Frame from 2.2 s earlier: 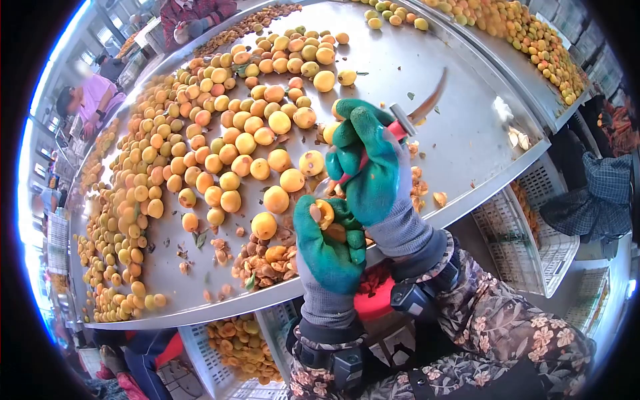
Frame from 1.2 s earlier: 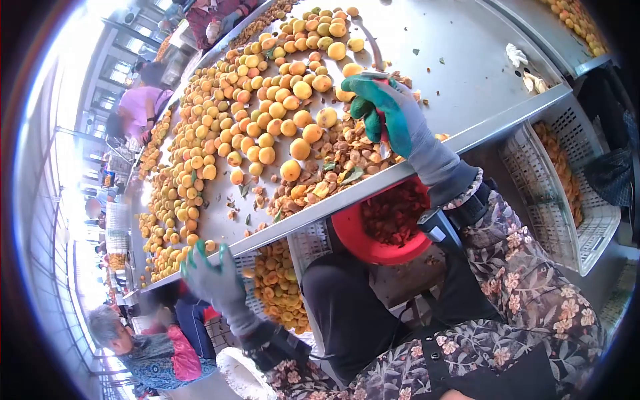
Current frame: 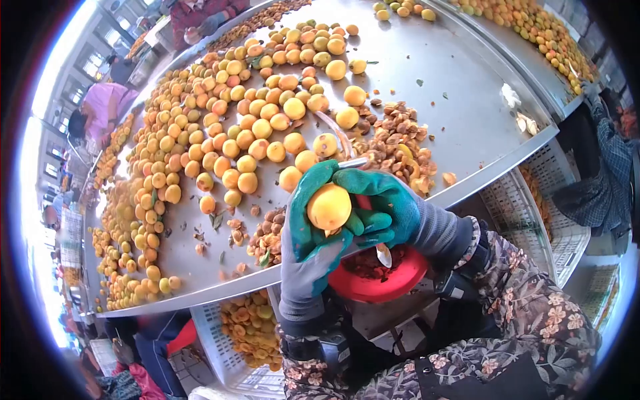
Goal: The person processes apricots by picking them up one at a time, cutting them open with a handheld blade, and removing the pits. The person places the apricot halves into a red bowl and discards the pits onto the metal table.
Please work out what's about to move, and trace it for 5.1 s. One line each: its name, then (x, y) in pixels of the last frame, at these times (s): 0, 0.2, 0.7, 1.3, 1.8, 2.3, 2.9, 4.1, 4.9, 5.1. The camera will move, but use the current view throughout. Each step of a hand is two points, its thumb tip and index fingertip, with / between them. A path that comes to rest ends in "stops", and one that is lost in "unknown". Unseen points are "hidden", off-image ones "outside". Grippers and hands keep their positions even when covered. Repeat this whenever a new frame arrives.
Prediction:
red-handled curved knife: (355, 168) (352, 156) (353, 210) (346, 214) (330, 182) (345, 209) (347, 217) (344, 200) (345, 196) (365, 184)
large yellow apricot: (329, 208) (299, 205) (318, 215) (321, 219) (289, 215) (290, 217) (302, 223) (293, 192) (286, 188) (272, 199)
left hand: (349, 234)/(319, 174) (316, 225)/(286, 180) (334, 234)/(309, 191) (331, 235)/(311, 201) (300, 222)/(272, 208) (305, 240)/(292, 221) (317, 243)/(292, 200) (295, 210)/(289, 187) (287, 199)/(283, 176) (247, 204)/(273, 183)
right hand: (348, 212)/(331, 196) (334, 196)/(324, 158) (351, 224)/(335, 180) (342, 227)/(331, 193) (338, 182)/(335, 159) (340, 216)/(331, 195) (349, 221)/(329, 197) (347, 201)/(343, 182) (346, 203)/(345, 190) (355, 198)/(357, 187)

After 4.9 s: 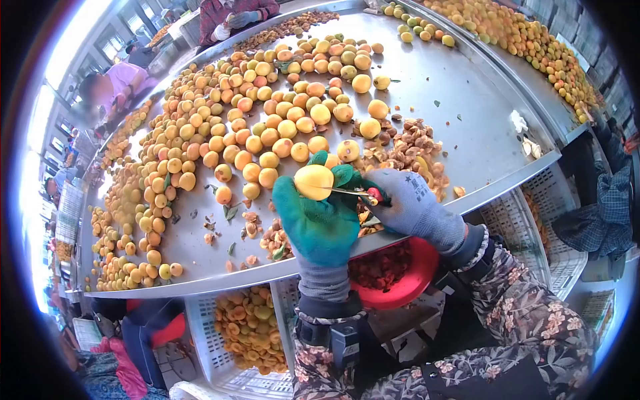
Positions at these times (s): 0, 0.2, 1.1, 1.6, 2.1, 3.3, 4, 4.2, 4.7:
red-handled curved knife: (368, 195) (388, 185) (416, 167) (471, 128) (449, 151) (363, 172) (430, 103) (385, 66) (325, 80)
large yellow apricot: (314, 182) (297, 193) (335, 189) (356, 205) (377, 215) (339, 173) hidden hidden hidden
left hand: (322, 187)/(318, 167) (278, 189)/(305, 174) (358, 193)/(327, 166) (325, 185)/(364, 177) (357, 198)/(373, 189) (333, 177)/(330, 164) (345, 248)/(343, 227) (445, 263)/(452, 253) (420, 278)/(424, 264)
right hand: (368, 201)/(369, 190) (379, 197)/(381, 188) (381, 196)/(375, 156) (433, 138)/(403, 116) (412, 149)/(389, 139) (351, 185)/(350, 166) (420, 114)/(410, 102) (383, 78)/(374, 73) (329, 95)/(329, 93)

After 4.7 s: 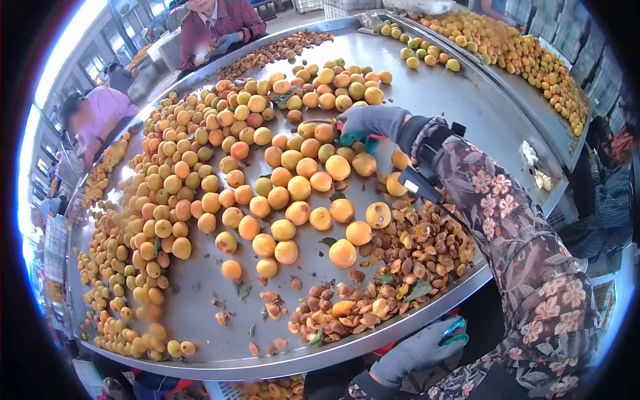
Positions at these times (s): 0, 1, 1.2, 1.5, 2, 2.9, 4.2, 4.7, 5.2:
red-handled curved knife: (338, 123) (385, 265) (404, 255) (502, 202) (457, 224) (437, 256) (455, 249) (458, 247) (444, 268)
small orange apricot: hidden hidden hidden (435, 273) (420, 275) (391, 279) (402, 272) (408, 262) (417, 285)
small reddish apricot: hidden hidden hidden (416, 264) (380, 250) hidden (403, 296) (406, 288) (399, 288)
small greenish apricot: hidden hidden hidden (360, 258) (360, 258) hidden (396, 258) (400, 261) (388, 249)
left hand: (463, 341)/(461, 324) (485, 360)/(489, 343) (480, 365)/(486, 352) (391, 305)/(380, 288) (382, 258)/(372, 238) (380, 288)/(384, 267) (421, 283)/(407, 262) (418, 280)/(406, 256) (379, 277)/(408, 250)
right hand: (345, 142)/(342, 137) (401, 267)/(391, 260) (407, 261)/(399, 253) (484, 221)/(468, 204) (455, 243)/(450, 229) (425, 273)/(411, 257) (448, 275)/(428, 254) (442, 272)/(425, 256) (432, 289)/(427, 246)

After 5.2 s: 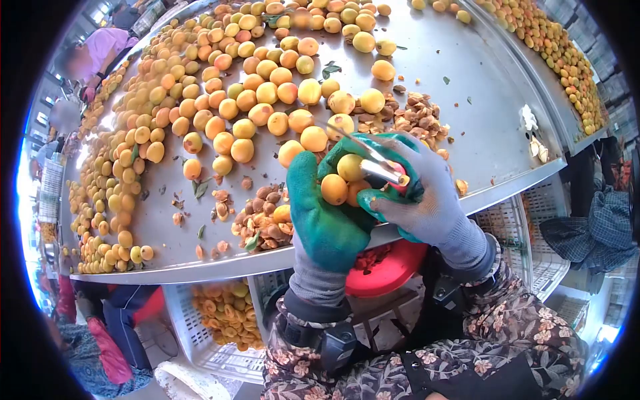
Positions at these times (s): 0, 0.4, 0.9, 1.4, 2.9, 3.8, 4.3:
red-handled curved knife: (388, 174) (383, 210) (348, 351) outside outside outside outside
small orange apricot: (358, 193) (341, 261) (320, 333) outside outside outside outside
small reddish apricot: (334, 189) (355, 197) outside hidden hidden hidden hidden
small greenish apricot: (351, 167) (230, 299) (164, 374) hidden hidden hidden hidden
left hand: (308, 164)/(346, 142) (318, 201)/(349, 164) outside/(161, 397) outside outside outside outside
right hand: (371, 197)/(369, 141) (375, 215)/(365, 181) (328, 360)/(311, 334) outside outside/(380, 395) outside outside

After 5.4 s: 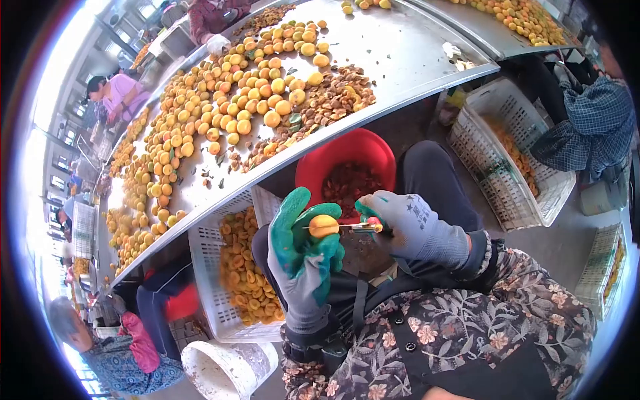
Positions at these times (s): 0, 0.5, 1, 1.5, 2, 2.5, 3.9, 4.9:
red-handled curved knife: (368, 225) (377, 207) (420, 182) (446, 152) (456, 171) (405, 159) (342, 37) (313, 57)
small orange apricot: (323, 226) (353, 197) (343, 171) (389, 158) (440, 144) (379, 125) (302, 89) (260, 95)
left hand: (328, 238)/(305, 197) (353, 205)/(344, 178) (323, 172)/(349, 156) (440, 165)/(442, 141) (411, 121)/(429, 120) (364, 136)/(380, 120) (290, 86)/(309, 83) (246, 98)/(266, 85)
right hand: (374, 232)/(361, 207) (378, 211)/(373, 185) (399, 193)/(393, 156) (448, 170)/(445, 130) (445, 158)/(452, 123) (405, 169)/(401, 132) (326, 33)/(315, 37) (302, 65)/(300, 62)

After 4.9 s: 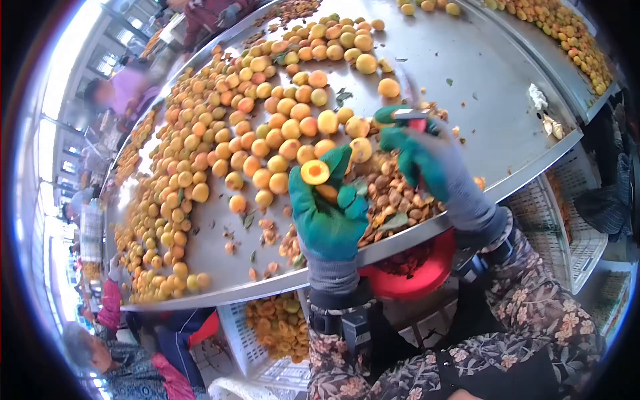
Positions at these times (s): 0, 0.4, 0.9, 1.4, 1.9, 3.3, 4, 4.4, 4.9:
red-handled curved knife: (413, 120) (461, 129) (422, 154) (422, 183) (412, 171) (367, 202) (391, 198) (387, 210) (389, 218)
small orange apricot: (316, 173) (239, 315) hidden hidden hidden hidden hidden hidden hidden
yellow-green apricot: (264, 198) (264, 198) (298, 201) (360, 206) (343, 202) (344, 214) (317, 223) (327, 221) (338, 232)
left hand: (293, 177)/(326, 154) (218, 318)/(206, 313) (273, 200)/(253, 196) (357, 222)/(348, 188) (345, 217)/(347, 182) (349, 215)/(352, 201) (340, 228)/(322, 194) (348, 228)/(340, 209) (358, 245)/(343, 203)
right hand: (396, 133)/(387, 121) (445, 137)/(431, 132) (418, 173)/(410, 154) (415, 207)/(399, 183) (388, 192)/(381, 174) (376, 219)/(367, 184) (391, 201)/(382, 173) (395, 217)/(377, 184) (396, 215)/(379, 191)

